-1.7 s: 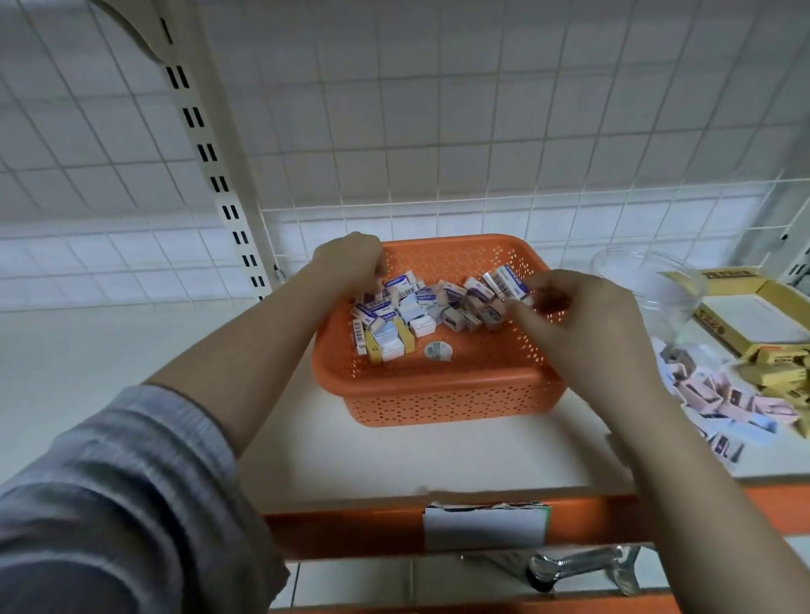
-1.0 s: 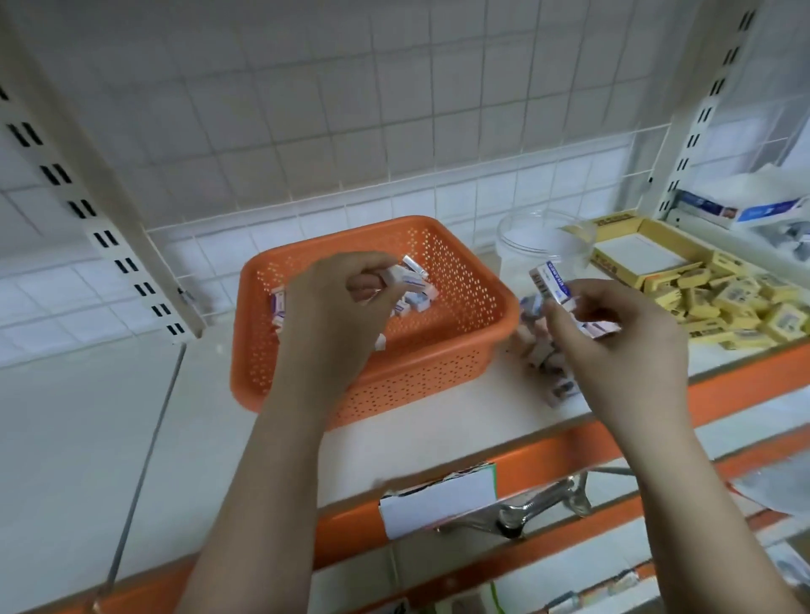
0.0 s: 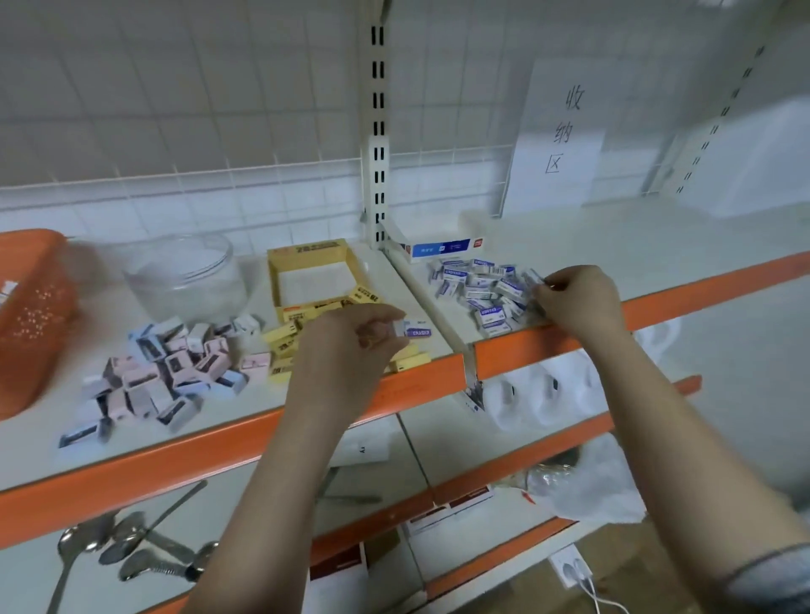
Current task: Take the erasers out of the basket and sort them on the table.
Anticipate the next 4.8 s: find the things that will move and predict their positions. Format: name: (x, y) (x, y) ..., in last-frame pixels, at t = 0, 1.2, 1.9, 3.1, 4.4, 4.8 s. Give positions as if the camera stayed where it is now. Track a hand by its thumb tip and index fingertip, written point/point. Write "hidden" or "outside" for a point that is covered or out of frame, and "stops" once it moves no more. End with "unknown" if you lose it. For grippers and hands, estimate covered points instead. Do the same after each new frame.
white eraser with blue barcode sleeve: (533, 280) (553, 289) stops
pale eraser with dark label: hidden hidden hidden outside (54, 338) (322, 334)
yellow eraser: outside outside outside outside outside (115, 357)
left hand: (405, 336)/(406, 313) (354, 267)/(357, 254) outside outside outside (138, 347)/(140, 326)
right hand: (532, 284)/(541, 306) (464, 318)/(458, 296) outside outside (44, 337)/(70, 300) (308, 333)/(331, 306)

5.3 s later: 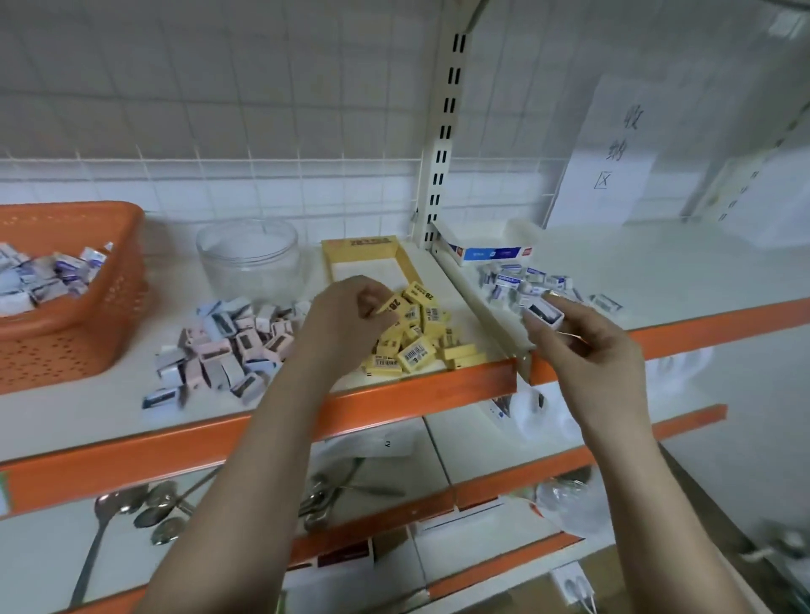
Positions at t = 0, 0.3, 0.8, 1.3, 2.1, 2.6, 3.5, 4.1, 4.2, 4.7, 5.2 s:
pale eraser with dark label: (544, 311) (502, 301) (275, 280) hidden hidden hidden hidden hidden hidden hidden hidden
light blue eraser: hidden hidden hidden hidden hidden outside (202, 263) hidden hidden hidden hidden
white eraser with blue sleeve: hidden hidden hidden hidden hidden hidden outside (20, 252) (89, 259) hidden hidden
left hand: (394, 306)/(390, 291) (398, 285)/(398, 280) (97, 270)/(115, 255) outside outside outside/(34, 239) outside (23, 239)/outside (91, 249)/(55, 239) (505, 273)/(502, 268) (529, 280)/(531, 282)
right hand: (530, 320)/(532, 294) (488, 308)/(500, 297) (269, 286)/(272, 264) (199, 286)/(229, 261) (106, 298)/(96, 282) outside (189, 268)/(205, 232) (269, 303)/(288, 285) (321, 328)/(342, 304) (583, 384)/(588, 345) (619, 366)/(622, 333)

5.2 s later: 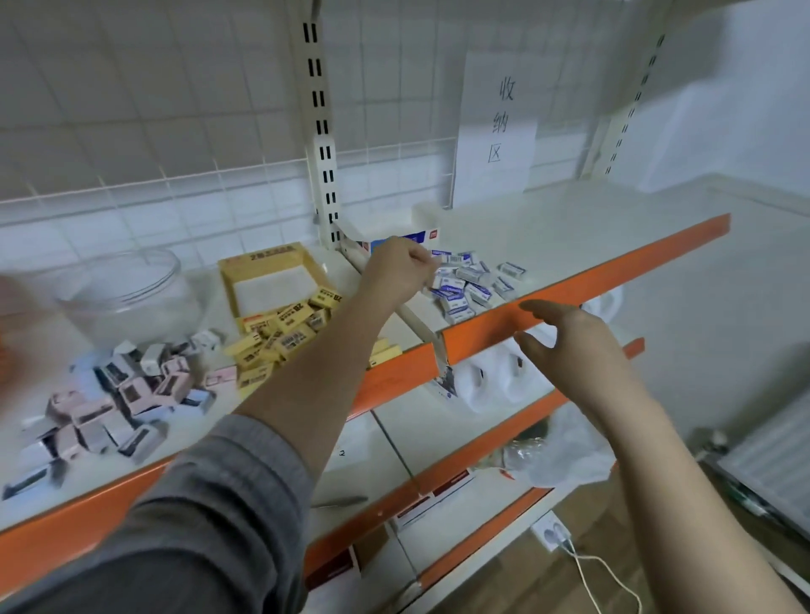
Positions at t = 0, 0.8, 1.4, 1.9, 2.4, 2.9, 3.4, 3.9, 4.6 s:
white eraser with blue sleeve: hidden hidden hidden outside outside outside (380, 293) (485, 255) hidden
white eraser with blue sleeve: hidden hidden hidden hidden hidden outside (105, 353) (365, 318) (441, 263)
left hand: (431, 263)/(434, 265) outside outside outside outside outside (115, 350)/(136, 322) (385, 313)/(385, 299) (454, 273)/(453, 261)
right hand: (520, 329)/(520, 298) outside outside outside outside outside (369, 299)/(379, 288) (487, 253)/(502, 272) (501, 296)/(509, 271)

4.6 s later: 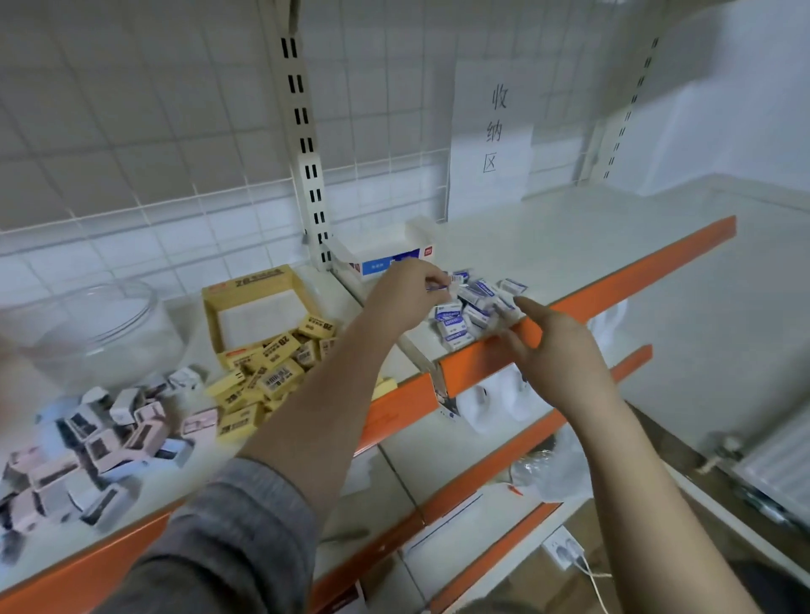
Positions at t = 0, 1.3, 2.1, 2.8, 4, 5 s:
pink eraser: outside outside outside outside (138, 376) hidden
white eraser with blue sleeve: hidden hidden hidden hidden outside (132, 344)
left hand: (450, 294)/(449, 281) outside outside outside outside (120, 346)/(137, 321)
right hand: (502, 321)/(509, 292) outside outside outside (78, 401)/(94, 365) (286, 354)/(301, 322)

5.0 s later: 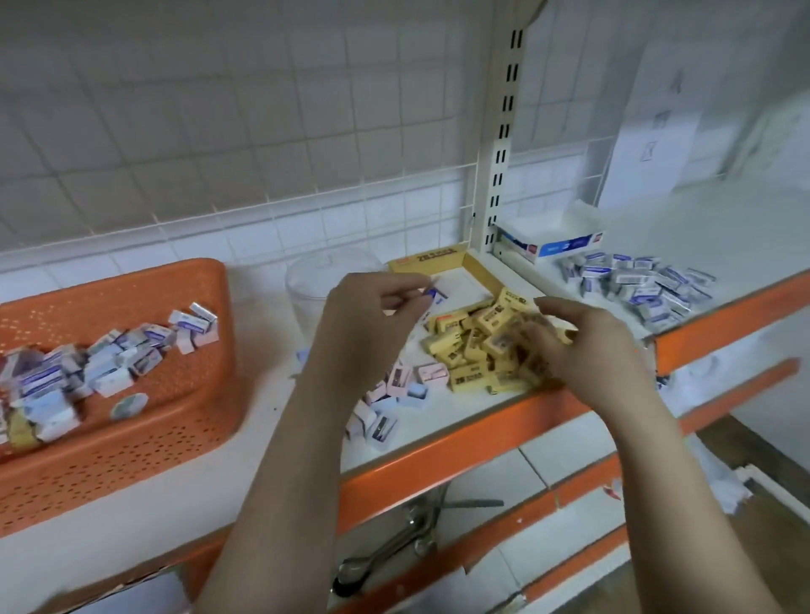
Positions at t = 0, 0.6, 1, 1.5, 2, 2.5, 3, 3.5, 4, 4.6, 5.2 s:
plain white eraser: (113, 382) (113, 382) (113, 382) (113, 382) (113, 382) (113, 382) (113, 382) (113, 382) (127, 389) (96, 344) (244, 302)
left hand: (428, 295)/(436, 275) (635, 250)/(631, 249) (583, 225)/(581, 225) (294, 264)/(303, 262) outside outside outside outside outside (52, 358)/(42, 365) (58, 319)/(88, 315)
right hand: (528, 317)/(531, 291) (737, 296)/(731, 275) (701, 284)/(687, 274) (448, 311)/(454, 258) (100, 333)/(114, 280) (109, 382)/(100, 356) (122, 375)/(111, 365) (124, 371)/(127, 376) (120, 398)/(140, 373) (97, 359)/(89, 356) (245, 316)/(245, 304)

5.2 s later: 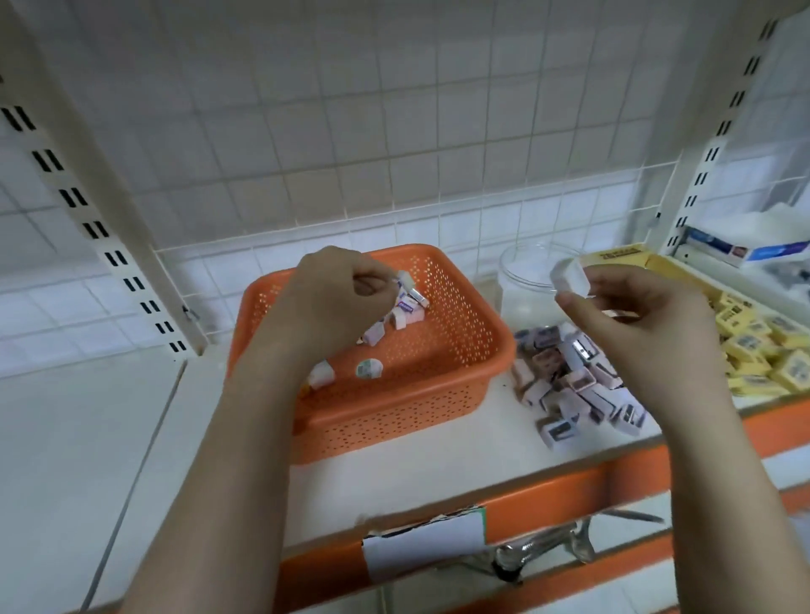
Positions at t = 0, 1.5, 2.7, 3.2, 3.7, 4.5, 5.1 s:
white eraser with blue sleeve: (402, 279) outside hidden hidden hidden hidden hidden
light blue eraser: hidden hidden hidden hidden hidden (361, 295) (473, 301)
left hand: (387, 282)/(404, 281) outside (750, 231)/(747, 228) (425, 277)/(437, 275) (263, 318)/(272, 307) (282, 331)/(299, 322) (301, 382)/(318, 375)
right hand: (559, 290)/(571, 279) outside outside (562, 323)/(564, 271) (349, 345)/(328, 324) (357, 301)/(389, 302) (462, 306)/(470, 295)

